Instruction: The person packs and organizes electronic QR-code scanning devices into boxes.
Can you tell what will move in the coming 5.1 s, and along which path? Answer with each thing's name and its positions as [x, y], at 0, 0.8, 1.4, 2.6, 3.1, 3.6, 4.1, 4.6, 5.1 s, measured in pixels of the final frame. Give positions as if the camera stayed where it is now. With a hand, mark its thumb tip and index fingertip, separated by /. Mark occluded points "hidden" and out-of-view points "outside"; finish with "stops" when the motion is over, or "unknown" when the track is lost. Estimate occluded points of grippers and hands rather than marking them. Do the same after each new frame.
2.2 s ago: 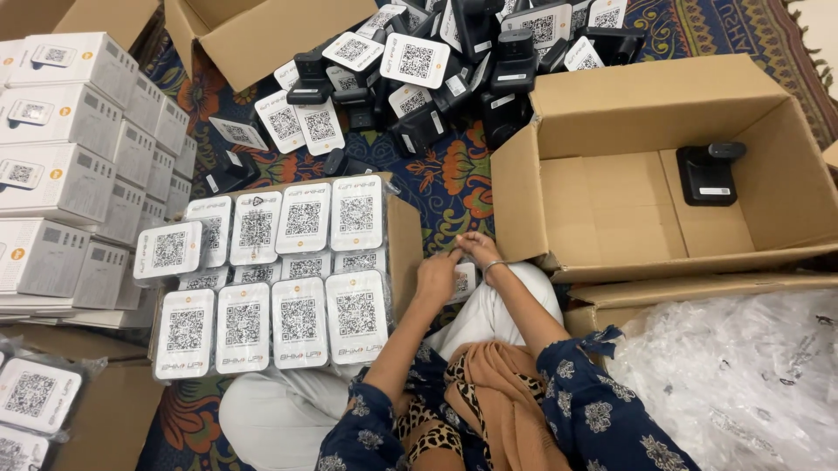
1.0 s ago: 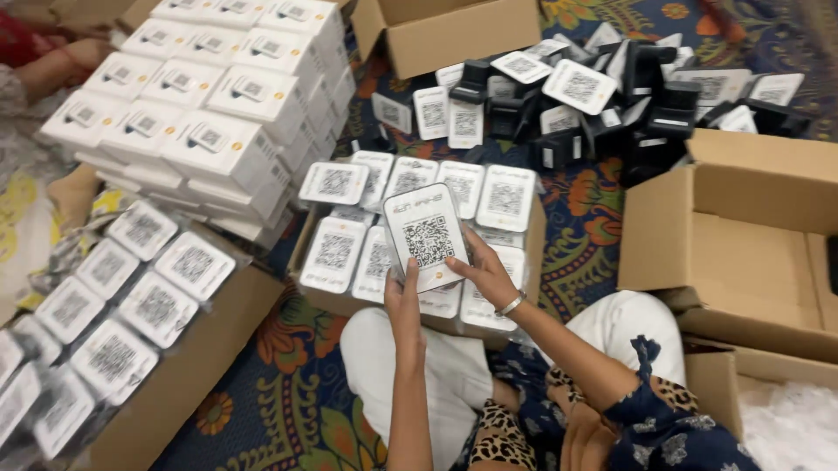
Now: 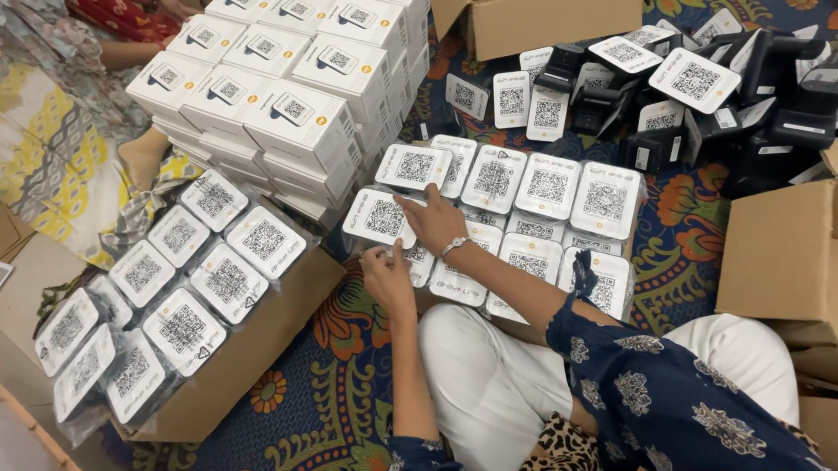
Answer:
bagged QR-code device: [381, 218] [322, 204] stops
cardboard box packed with QR devices: [508, 233] [508, 233] [485, 241] [446, 209] [458, 210] [482, 221] [497, 235] stops
open cardboard box with one black device: [792, 268] [792, 268] [792, 268] [792, 268] [792, 268] [792, 268] outside outside outside
left hand: [399, 241]/[389, 251] [486, 239]/[466, 232] [613, 297]/[613, 271] [530, 249]/[532, 240] [530, 256]/[534, 246] [583, 276]/[586, 266] [751, 315]/[774, 279] [823, 323]/outside outside
right hand: [406, 215]/[395, 197] [588, 278]/[598, 255] [577, 357]/[585, 316] [522, 304]/[523, 266] [523, 302]/[530, 263] [680, 295]/[715, 259] [765, 320]/outside [757, 309]/[759, 307] outside

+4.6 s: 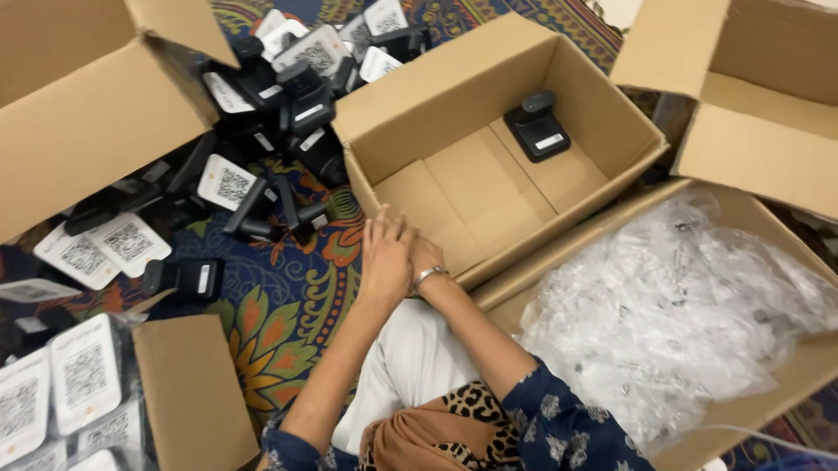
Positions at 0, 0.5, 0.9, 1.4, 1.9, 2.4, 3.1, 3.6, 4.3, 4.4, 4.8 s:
clear plastic bag: hidden hidden [567, 291] [515, 271] [269, 344] [286, 318] [297, 307] [302, 301] [313, 309] [321, 314] [340, 330]
left hand: [401, 253]/[412, 228] [516, 243]/[515, 218] [535, 274]/[526, 260] [465, 298]/[446, 256] [217, 350]/[218, 321] [268, 326]/[254, 302] [223, 326]/[244, 322] [239, 339]/[230, 318] [241, 332]/[246, 312] [256, 321]/[259, 311] [266, 312]/[268, 305]
right hand: [387, 256]/[393, 248] [518, 245]/[524, 224] [556, 302]/[570, 275] [529, 244]/[527, 231] [331, 287]/[326, 286] [338, 297]/[343, 306] [358, 263]/[360, 269] [351, 288]/[338, 282] [330, 321]/[300, 300] [323, 327]/[289, 306] [315, 334]/[290, 315]

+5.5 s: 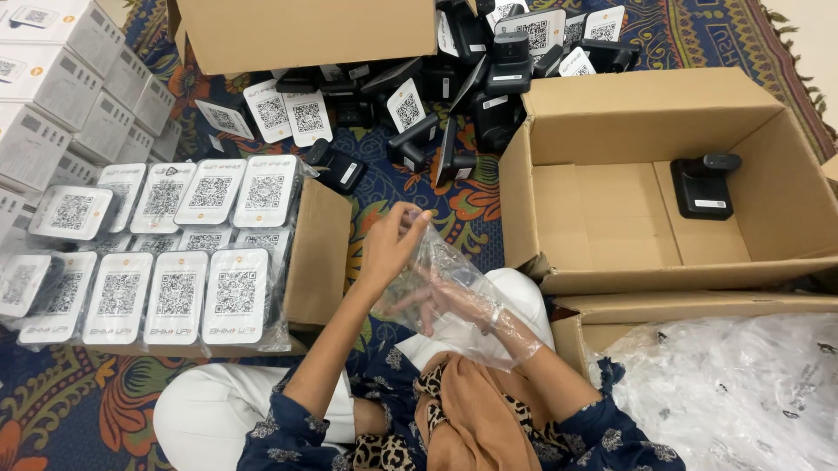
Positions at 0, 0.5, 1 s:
clear plastic bag: [454, 296] [418, 252] [415, 234]
left hand: [428, 216]/[418, 216] [344, 200]/[340, 212] [467, 261]/[428, 234]
right hand: [433, 269]/[405, 259] [492, 234]/[453, 210] [454, 252]/[461, 207]

